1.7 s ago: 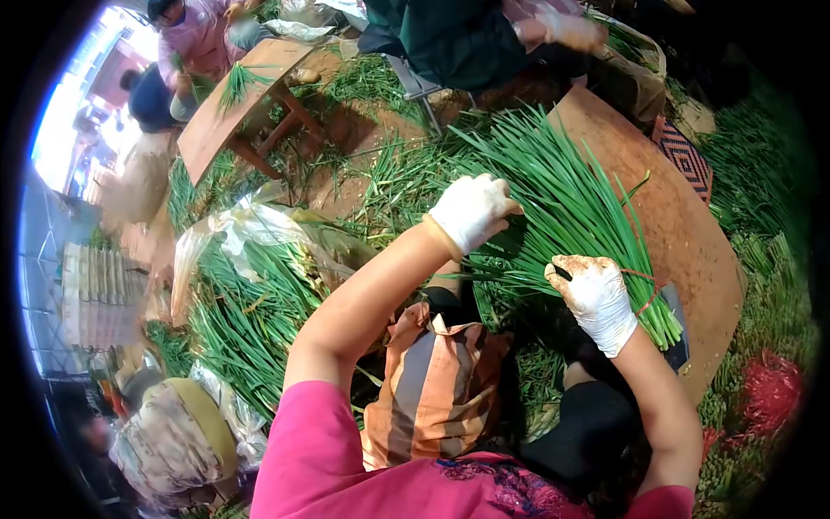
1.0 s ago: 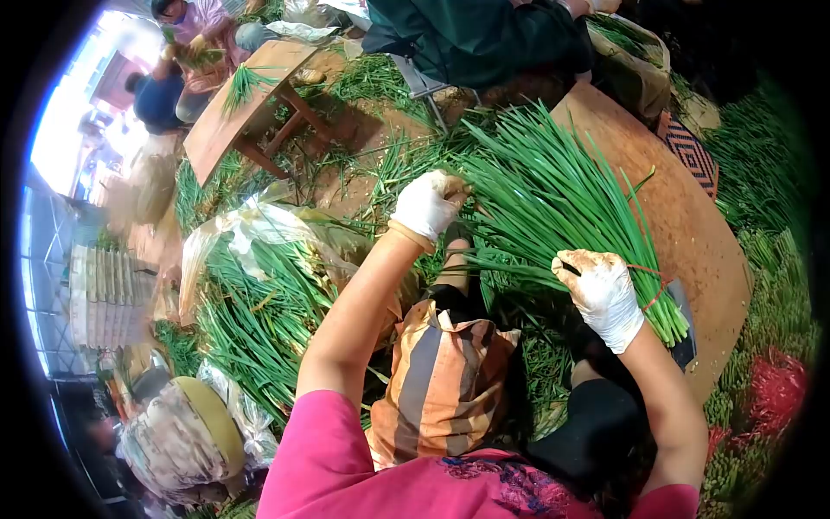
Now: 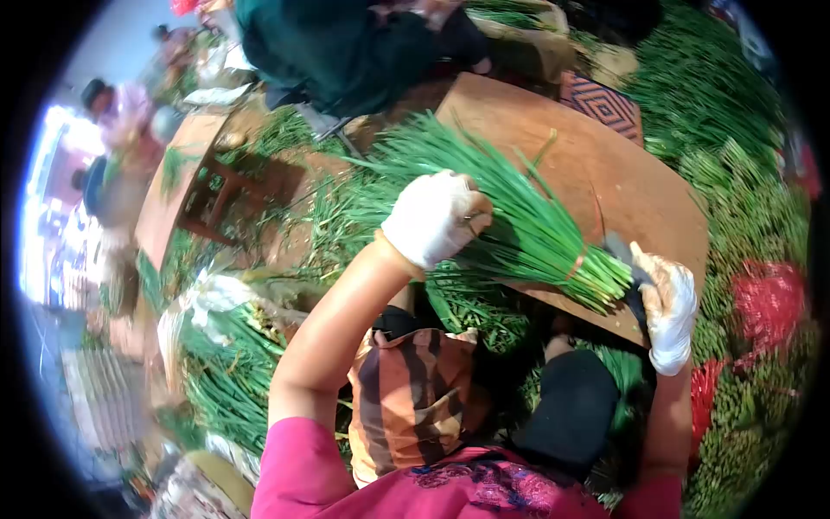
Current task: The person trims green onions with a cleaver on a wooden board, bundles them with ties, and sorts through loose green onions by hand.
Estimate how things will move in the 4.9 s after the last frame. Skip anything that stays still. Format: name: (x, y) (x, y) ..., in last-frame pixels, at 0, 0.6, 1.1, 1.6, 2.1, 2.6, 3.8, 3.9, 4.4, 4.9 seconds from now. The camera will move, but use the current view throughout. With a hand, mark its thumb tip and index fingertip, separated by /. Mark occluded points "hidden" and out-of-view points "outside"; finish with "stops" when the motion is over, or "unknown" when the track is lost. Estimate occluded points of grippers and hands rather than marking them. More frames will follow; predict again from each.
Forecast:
green onion bundle with red tie: (512, 221) (517, 217) (513, 218) (499, 218) (495, 221) (618, 257) hidden hidden hidden hidden
cleaver: (629, 275) (636, 287) (635, 263) (630, 258) (605, 222) (626, 248) (622, 256) stops
left hand: (483, 219)/(486, 207) (599, 263)/(621, 210) (610, 261)/(608, 216) (609, 251)/(605, 224) (611, 244)/(605, 225) (653, 285)/(664, 210) (396, 378)/(396, 346) (366, 405)/(358, 373) (287, 470)/(282, 459) (289, 456)/(274, 457)
right hand: (645, 286)/(643, 253) (644, 343)/(664, 298) (649, 316)/(659, 300) (646, 308)/(650, 305) (623, 258)/(619, 260) (649, 302)/(670, 265) unknown

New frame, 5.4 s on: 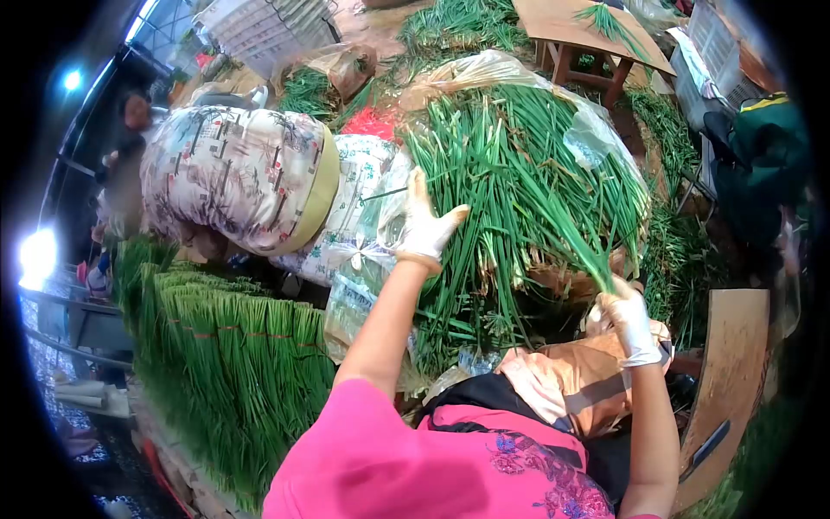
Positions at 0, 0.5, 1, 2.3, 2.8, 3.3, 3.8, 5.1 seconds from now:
bunch of loose green onions: (571, 236) (642, 236) (649, 287) (728, 354) (621, 323) (566, 238) (568, 235) (569, 198)
left hand: (468, 213)/(419, 172) (460, 161)/(419, 151) (507, 172)/(451, 135) (574, 224)/(573, 169) (576, 237)/(565, 157) (561, 196)/(557, 161) (563, 165)/(539, 123) (603, 168)/(596, 127)
right hand: (603, 295)/(598, 274) (725, 298)/(718, 269) (719, 315)/(711, 298) unknown

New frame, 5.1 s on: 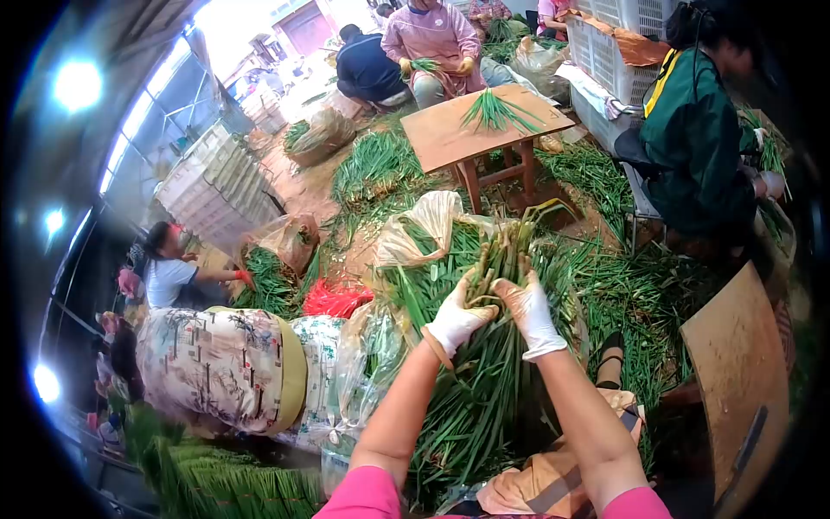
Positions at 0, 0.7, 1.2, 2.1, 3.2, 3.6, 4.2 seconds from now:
bunch of loose green onions: (486, 337) (455, 343) (480, 328) (699, 125) hidden hidden (761, 410)
left hand: (495, 309)/(481, 268) (548, 404)/(552, 388) (546, 366)/(520, 331) (466, 325)/(476, 319) (755, 406)/(744, 370) (478, 316)/(468, 301) (519, 344)/(509, 321)
right hand: (496, 280)/(517, 266) (470, 279)/(473, 273) (546, 258)/(546, 247) unknown

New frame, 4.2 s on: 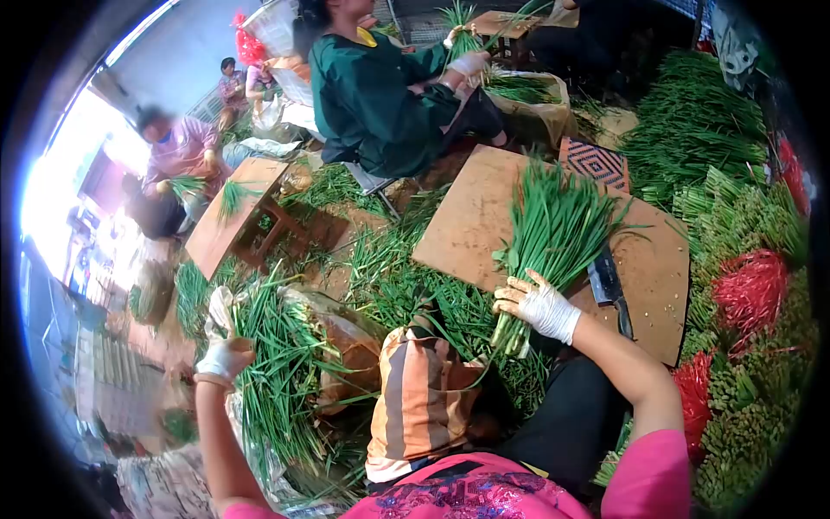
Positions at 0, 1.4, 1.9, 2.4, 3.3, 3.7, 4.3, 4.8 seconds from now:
bunch of loose green onions: (547, 247) (502, 246) (528, 149) (542, 149) (380, 385) (355, 390) (349, 387) (342, 402)
left hand: (254, 357)/(249, 347) (502, 213)/(485, 202) (539, 172)/(528, 135) (544, 183)/(543, 131) (393, 395)/(419, 354) (280, 374)/(283, 364) (282, 378)/(282, 374) (285, 390)/(282, 383)
right hand: (518, 308)/(499, 303) (509, 210)/(534, 196) (526, 141)/(532, 130) (526, 139)/(531, 122) (390, 302)/(373, 315) (452, 421)/(437, 435) (637, 337)/(626, 345) (520, 366)/(513, 376)

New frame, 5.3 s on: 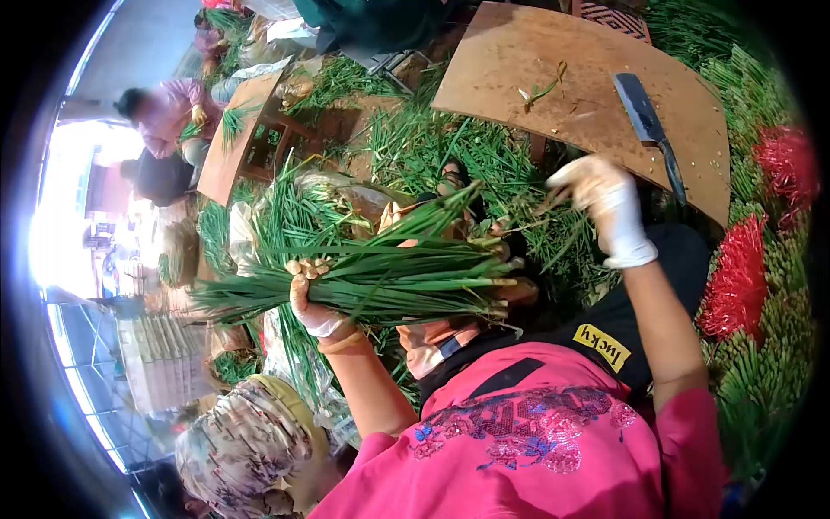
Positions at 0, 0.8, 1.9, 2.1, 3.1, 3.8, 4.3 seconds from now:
bunch of loose green onions: (370, 279) (393, 285) (387, 272) (391, 272) (395, 269) (387, 252) (404, 259)
left hand: (304, 278)/(301, 270) (308, 286)/(304, 273) (317, 264)/(318, 261) (319, 263)/(319, 260) (312, 268)/(318, 269) (318, 286)/(323, 282) (319, 278)/(326, 272)
right hand: (559, 199)/(548, 195) (512, 237)/(506, 243) (584, 140)/(565, 132) (537, 234)/(525, 209) (637, 166)/(628, 177) (653, 228)/(655, 220) (475, 363)/(476, 363)

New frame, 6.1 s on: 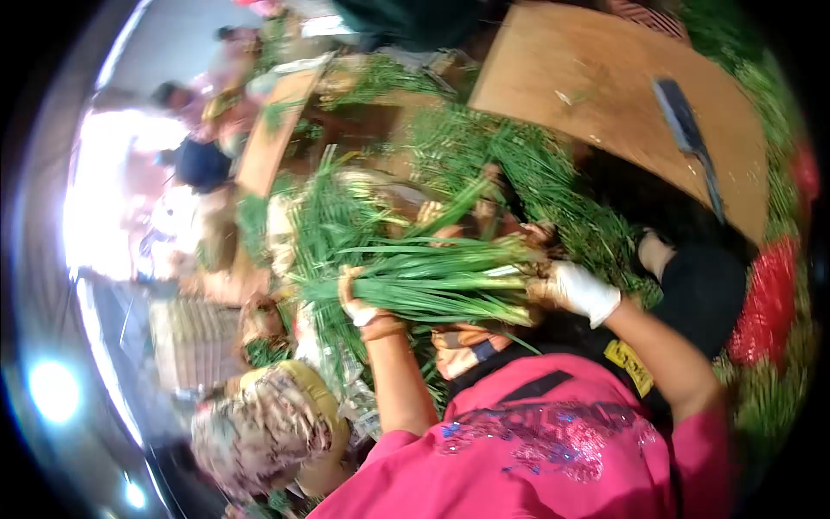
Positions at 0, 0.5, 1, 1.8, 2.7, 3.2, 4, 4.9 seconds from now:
bunch of loose green onions: (421, 276) (424, 272) (437, 270) (437, 270) (418, 262) (435, 255) (435, 250) (441, 244)
left hand: (346, 275)/(345, 266) (358, 270)/(358, 263) (363, 276)/(367, 268) (361, 265)/(365, 258) (358, 283)/(360, 278) (364, 285)/(369, 273) (362, 280)/(367, 274) (369, 272)/(372, 262)
right hand: (532, 289)/(526, 276) (529, 307)/(526, 303) (633, 227)/(634, 227) (539, 243)/(532, 212) (668, 172)/(648, 167) (540, 281)/(534, 286) (538, 256)/(547, 237) (559, 234)/(551, 227)

